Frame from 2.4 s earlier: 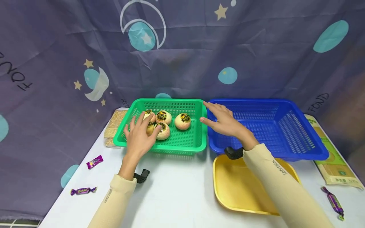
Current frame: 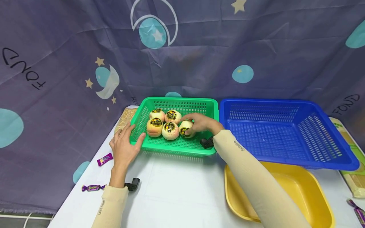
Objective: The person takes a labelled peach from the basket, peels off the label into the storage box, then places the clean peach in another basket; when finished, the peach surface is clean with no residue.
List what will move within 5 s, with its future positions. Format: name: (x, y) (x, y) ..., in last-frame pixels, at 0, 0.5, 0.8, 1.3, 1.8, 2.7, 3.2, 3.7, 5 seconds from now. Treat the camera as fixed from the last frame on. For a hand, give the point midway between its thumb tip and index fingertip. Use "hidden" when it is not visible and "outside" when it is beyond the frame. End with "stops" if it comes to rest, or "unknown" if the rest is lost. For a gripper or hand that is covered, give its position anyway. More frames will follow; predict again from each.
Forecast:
pale yellow-pink peach: (186, 129) (187, 129) (187, 125) (190, 126) (197, 140) (205, 182) (203, 180) (203, 179) (205, 178)
round black and yellow label: (185, 132) (185, 132) (184, 128) (187, 130) (196, 144) (206, 188) (202, 183) (202, 179) (207, 178)
left hand: (144, 129) (144, 130) (143, 129) (143, 130) (152, 127) (194, 172) (202, 182) (206, 180) (211, 178)
right hand: (187, 128) (189, 129) (189, 124) (191, 124) (199, 137) (207, 180) (204, 175) (206, 172) (215, 175)

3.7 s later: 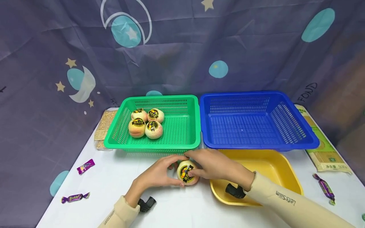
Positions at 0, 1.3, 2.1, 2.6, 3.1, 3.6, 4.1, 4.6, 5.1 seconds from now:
round black and yellow label: (187, 173) (191, 172) (226, 174) (224, 175) (221, 171) stops
left hand: (191, 174) (196, 172) (196, 171) (195, 171) (195, 171) (195, 171) (197, 172) (197, 174) (199, 175)
right hand: (191, 166) (199, 168) (230, 171) (232, 175) (233, 172) (239, 170) (282, 132) (299, 126) (300, 128)

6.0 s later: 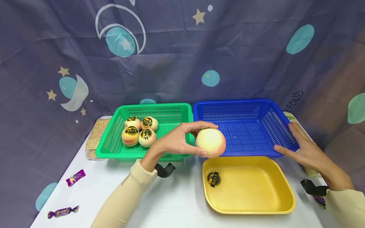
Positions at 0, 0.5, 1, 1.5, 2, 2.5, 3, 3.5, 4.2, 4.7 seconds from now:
pale yellow-pink peach: (211, 143) (232, 123) (248, 113) (249, 119) (242, 119) (238, 122) (236, 126) stops
left hand: (217, 142) (240, 121) (254, 110) (258, 116) (252, 118) (247, 120) (248, 120) (246, 119) (199, 115) (135, 133)

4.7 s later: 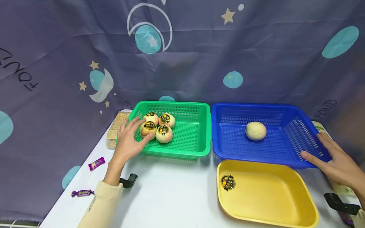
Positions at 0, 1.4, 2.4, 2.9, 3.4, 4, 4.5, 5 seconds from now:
left hand: (154, 127) (134, 135) stops
right hand: (319, 143) (212, 116) (169, 124) (166, 129) (166, 134) (166, 139) (167, 142) (168, 136)

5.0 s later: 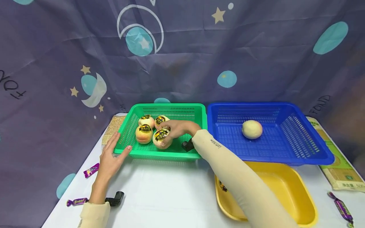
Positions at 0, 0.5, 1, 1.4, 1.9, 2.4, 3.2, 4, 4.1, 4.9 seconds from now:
pale yellow-pink peach: (163, 139) (180, 131) (193, 152) (196, 181) (192, 186) (191, 184) stops
round black and yellow label: (161, 134) (182, 128) (196, 149) (197, 177) (193, 185) (191, 181) (196, 185) (206, 179) (211, 178) (245, 185)
right hand: (163, 138) (182, 133) (195, 154) (197, 182) (197, 187) (196, 184) (202, 180) (212, 174) (216, 174) (248, 183)

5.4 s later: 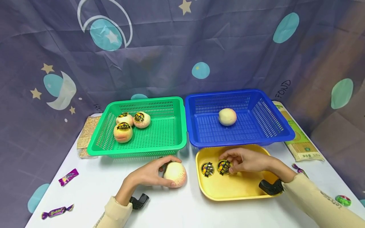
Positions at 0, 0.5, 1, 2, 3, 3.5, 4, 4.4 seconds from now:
pale yellow-pink peach: (175, 175) (175, 175) (175, 175) (174, 177) (207, 125) (218, 110) (221, 112) (224, 108)
left hand: (183, 174) (183, 175) (183, 175) (182, 176) (214, 124) (227, 108) (229, 109) (233, 106)
right hand: (230, 167) (230, 164) (230, 165) (264, 128) (278, 123) stops

